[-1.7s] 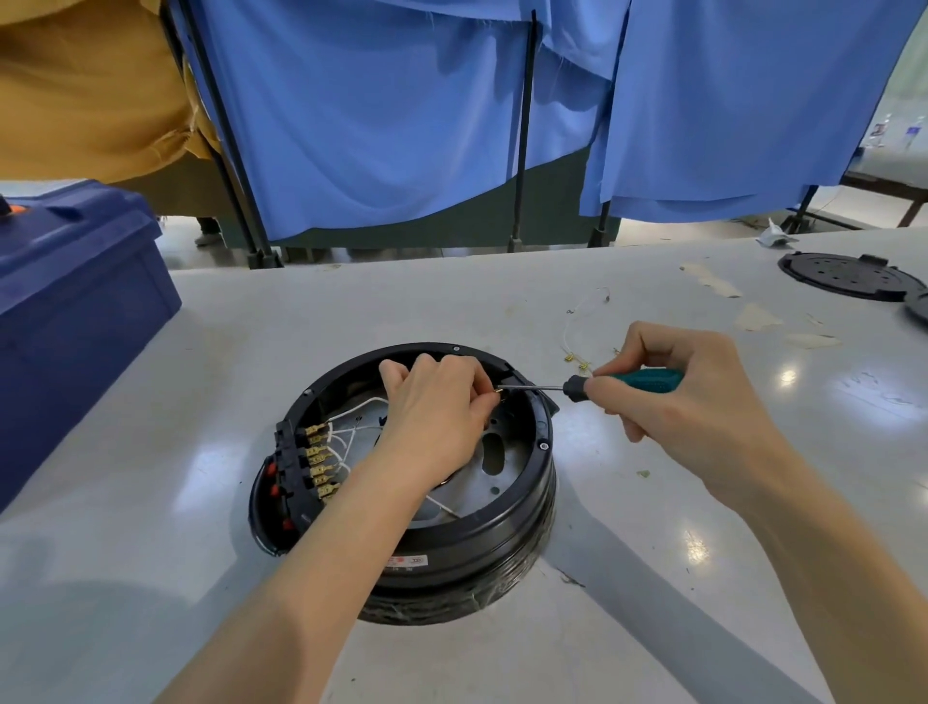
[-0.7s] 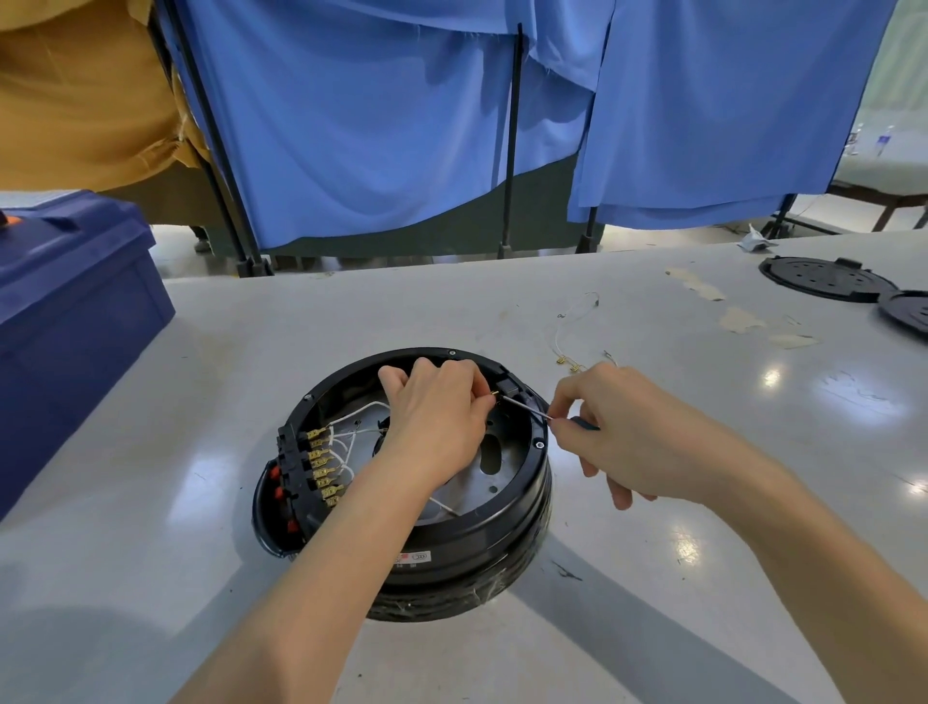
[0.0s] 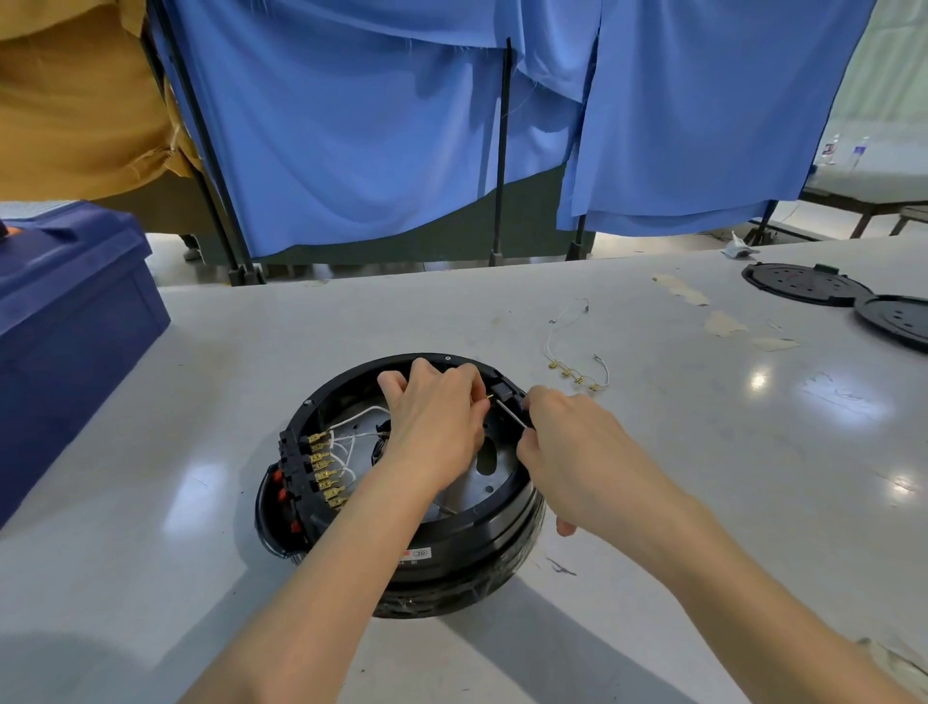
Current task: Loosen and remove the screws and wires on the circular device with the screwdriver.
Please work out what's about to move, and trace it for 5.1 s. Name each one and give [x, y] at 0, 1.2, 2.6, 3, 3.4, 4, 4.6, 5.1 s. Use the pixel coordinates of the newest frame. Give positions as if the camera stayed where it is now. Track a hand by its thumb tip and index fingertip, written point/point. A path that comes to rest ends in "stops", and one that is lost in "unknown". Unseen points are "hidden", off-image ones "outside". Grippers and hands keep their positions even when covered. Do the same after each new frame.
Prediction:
teal-handled screwdriver: [522, 424] [526, 427] [541, 432] [578, 387] [530, 366] [574, 377] [525, 367] [526, 379]
short white wire with brass terminals: hidden hidden hidden hidden [488, 383] [524, 364] hidden hidden
left hand: [486, 381]/[482, 384] [483, 384]/[483, 386] [474, 392]/[475, 393] [465, 370]/[474, 372] [478, 357]/[489, 367] [458, 376]/[458, 330] [478, 381]/[480, 388] [469, 386]/[468, 392]
right hand: [531, 429]/[535, 432] [536, 421]/[523, 416] [536, 425]/[501, 407] [527, 381]/[538, 389] [489, 367]/[496, 382] [549, 368]/[552, 371] [490, 371]/[499, 383] [490, 371]/[498, 389]

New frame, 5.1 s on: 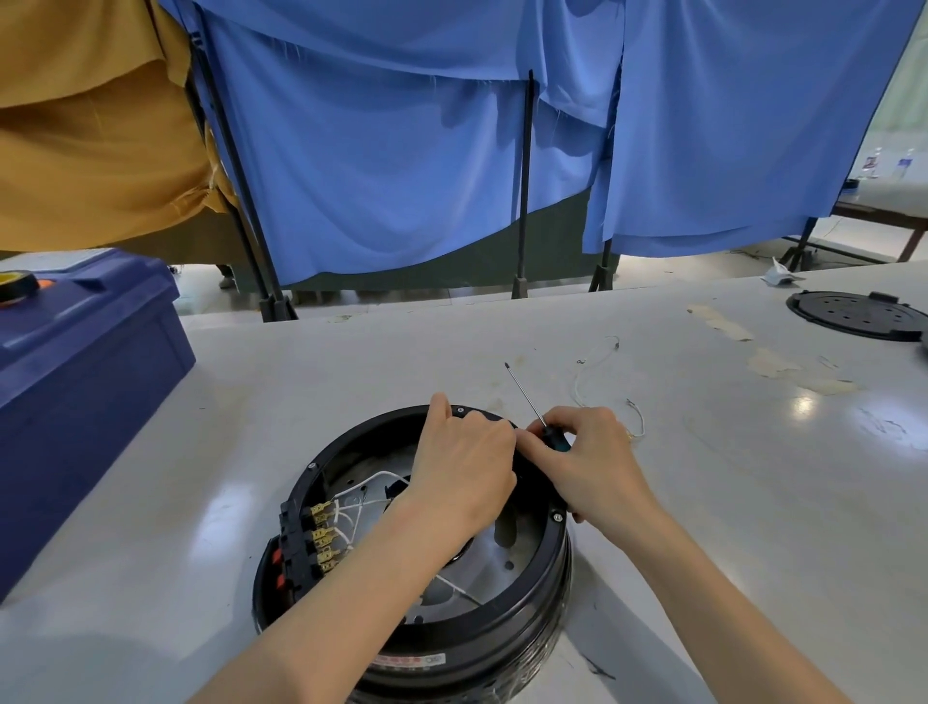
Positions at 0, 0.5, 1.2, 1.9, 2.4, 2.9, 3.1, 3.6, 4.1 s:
round black device housing: [423, 552] [423, 552] [423, 552] [423, 552] [423, 552] [423, 552] [423, 552] [420, 573] [418, 623]
teal-handled screwdriver: [554, 437] [554, 437] [555, 436] [554, 436] [556, 435] [558, 440] [559, 440] [562, 447] [576, 481]
left hand: [492, 444]/[490, 455] [481, 444]/[484, 468] [479, 468]/[487, 472] [483, 453]/[497, 480] [469, 474]/[478, 474] [456, 482]/[467, 483] [454, 488]/[468, 479] [488, 447]/[499, 474] [501, 515]/[518, 536]
right hand: [514, 428]/[523, 448] [519, 429]/[524, 447] [515, 430]/[521, 450] [515, 427]/[523, 450] [518, 428]/[528, 452] [518, 430]/[531, 459] [518, 433]/[533, 460] [520, 447]/[544, 477] [530, 498]/[569, 522]

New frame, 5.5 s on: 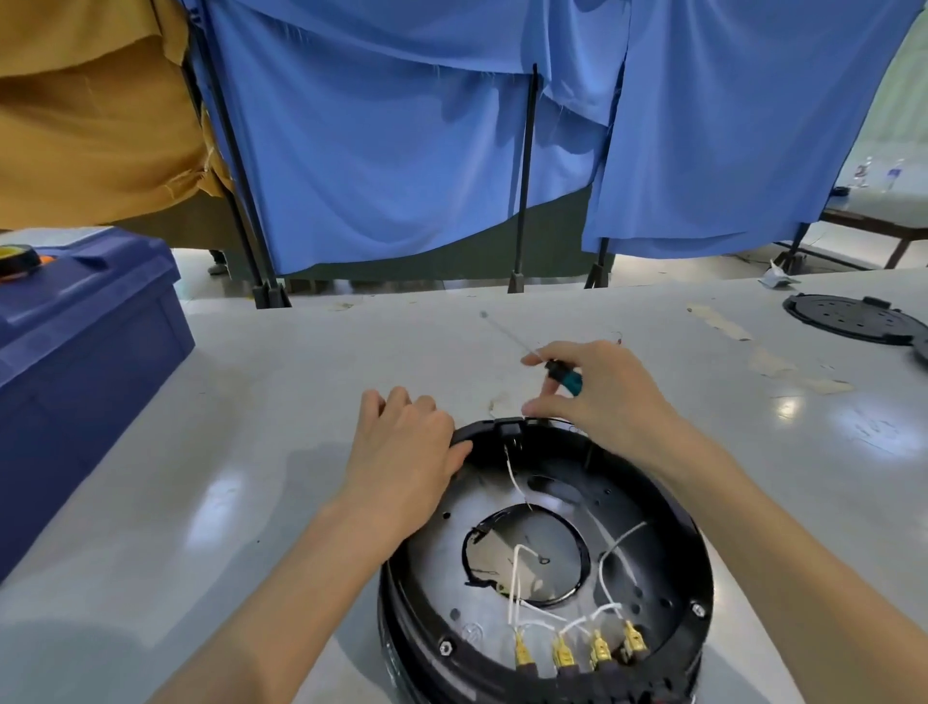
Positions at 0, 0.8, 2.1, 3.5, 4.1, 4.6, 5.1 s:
round black device housing: [544, 569] [598, 575] [527, 578] [460, 593] stops
teal-handled screwdriver: [557, 370] [576, 403] [582, 385] [531, 430] [531, 430] hidden hidden
white wire with four brass connectors: [577, 626] [577, 626] [577, 626] [554, 534] stops
left hand: [475, 428]/[446, 437] [490, 469]/[443, 447] [416, 467]/[429, 462] [554, 475]/[540, 504] [550, 473]/[560, 506] [509, 492]/[536, 503] [531, 464]/[552, 502]
right hand: [517, 403]/[520, 363] [551, 435]/[568, 408] [532, 402]/[564, 409] [540, 415]/[555, 469] [527, 429]/[535, 487] [522, 445]/[515, 473] [523, 442]/[522, 483]

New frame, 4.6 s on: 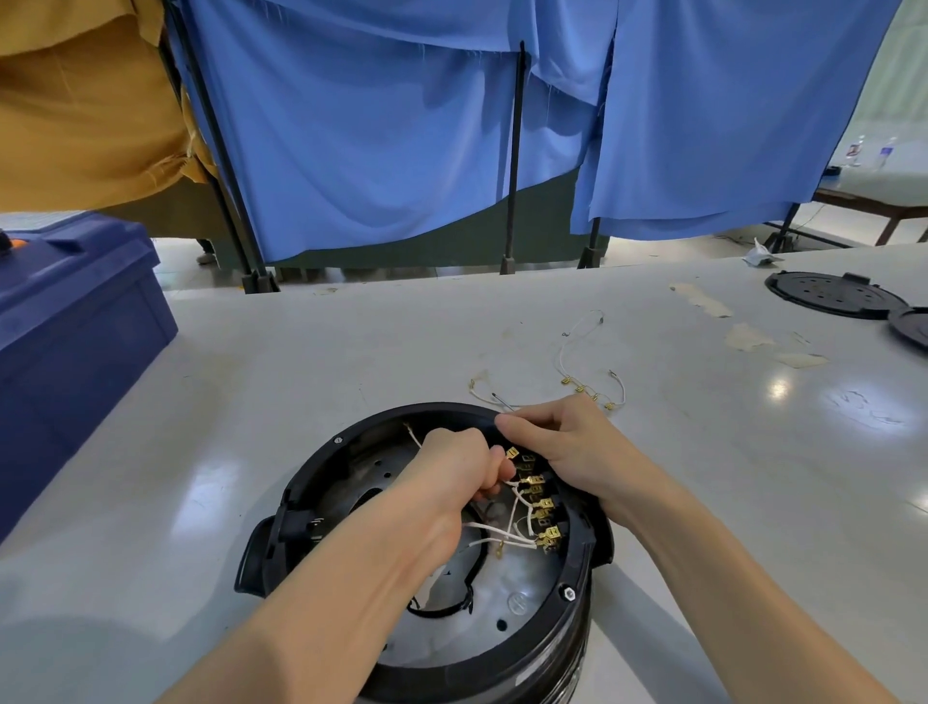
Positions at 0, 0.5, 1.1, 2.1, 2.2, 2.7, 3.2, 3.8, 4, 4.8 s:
white wire with four brass connectors: [525, 501] [525, 500] [528, 504] [522, 506] [523, 505] [510, 488] [487, 493] [497, 487] [500, 485] [474, 497]
left hand: [482, 462]/[507, 471] [503, 434]/[523, 469] [540, 481]/[528, 486] [536, 472]/[533, 501] [554, 475]/[533, 502] [562, 505]/[532, 520] [524, 504]/[515, 529] [564, 525]/[549, 537] [567, 523]/[556, 541] [538, 552]/[522, 571]
right hand: [494, 416]/[487, 443] [495, 413]/[493, 452] [495, 414]/[483, 436] [498, 416]/[483, 433] [497, 418]/[484, 433] [496, 417]/[486, 430] [504, 444]/[480, 436] [504, 449]/[480, 437] [506, 449]/[478, 436] [509, 454]/[472, 434]

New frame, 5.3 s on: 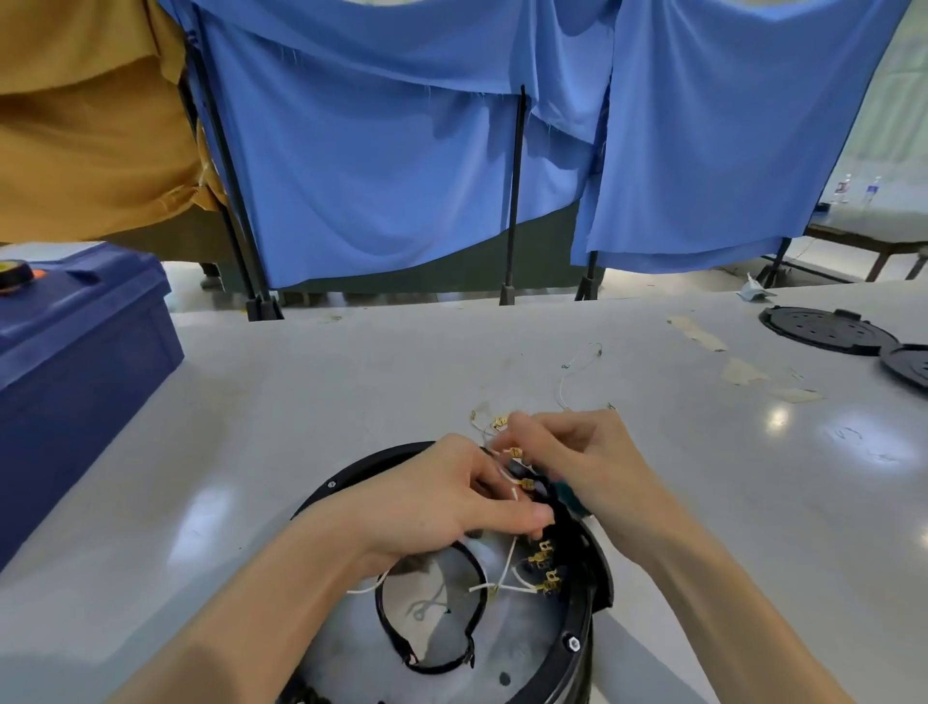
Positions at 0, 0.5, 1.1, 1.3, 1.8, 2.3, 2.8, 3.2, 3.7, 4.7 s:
white wire with four brass connectors: [509, 464] [584, 392] [564, 423] stops
short white wire with brass terminals: [459, 508] [459, 508] [459, 508] [473, 510] [500, 512] [506, 510] [506, 509] [498, 518] [506, 509] [474, 398]
left hand: [557, 516]/[542, 536] [513, 439]/[492, 354] [493, 452]/[508, 419] [541, 495]/[531, 496] [523, 492]/[520, 496] [498, 494]/[504, 515] [510, 496]/[511, 528] [522, 503]/[523, 537] [506, 490]/[507, 527] [496, 394]/[496, 411]
right hand: [501, 418]/[489, 449] [572, 360]/[567, 376] [565, 390]/[572, 409] [511, 424]/[514, 453] [504, 455]/[494, 465] [503, 455]/[495, 466] [504, 454]/[495, 470] [505, 455]/[497, 473] [505, 456]/[498, 475] [503, 447]/[498, 468]

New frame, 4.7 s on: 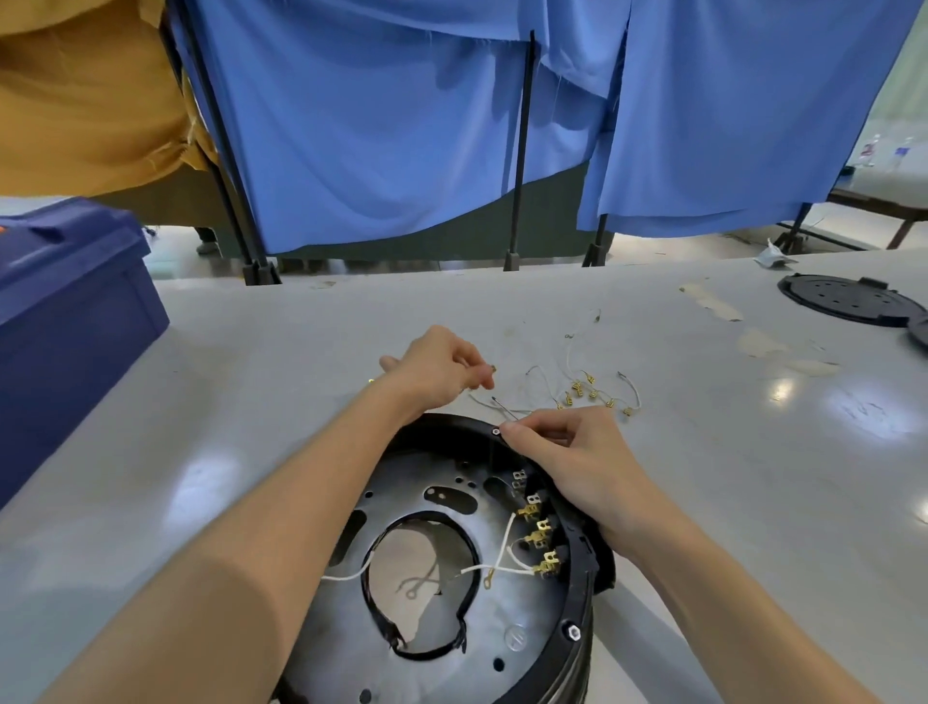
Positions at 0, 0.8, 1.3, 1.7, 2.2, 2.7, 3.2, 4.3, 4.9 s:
round black device housing: [423, 569] [415, 589] [416, 587] [415, 588] [420, 585] [415, 590] [414, 591] [411, 601] [420, 601]
short white wire with brass terminals: [471, 369] [537, 376] stops
short white wire with ring terminal: [503, 544] [503, 544] [503, 547] [441, 538] [474, 378] [492, 405] stops
left hand: [495, 364]/[495, 383] [526, 509]/[507, 524] [533, 505]/[507, 549] [483, 497]/[454, 538] [482, 358]/[468, 389] [541, 537]/[533, 546] [540, 534]/[520, 560] [531, 548]/[504, 582] [544, 529]/[540, 565]
right hand: [502, 422]/[496, 445] [502, 422]/[496, 449] [502, 424]/[497, 449] [502, 422]/[496, 446] [502, 422]/[494, 448] [502, 425]/[498, 450] [495, 424]/[494, 444] [497, 466]/[476, 435] [500, 468]/[476, 433]

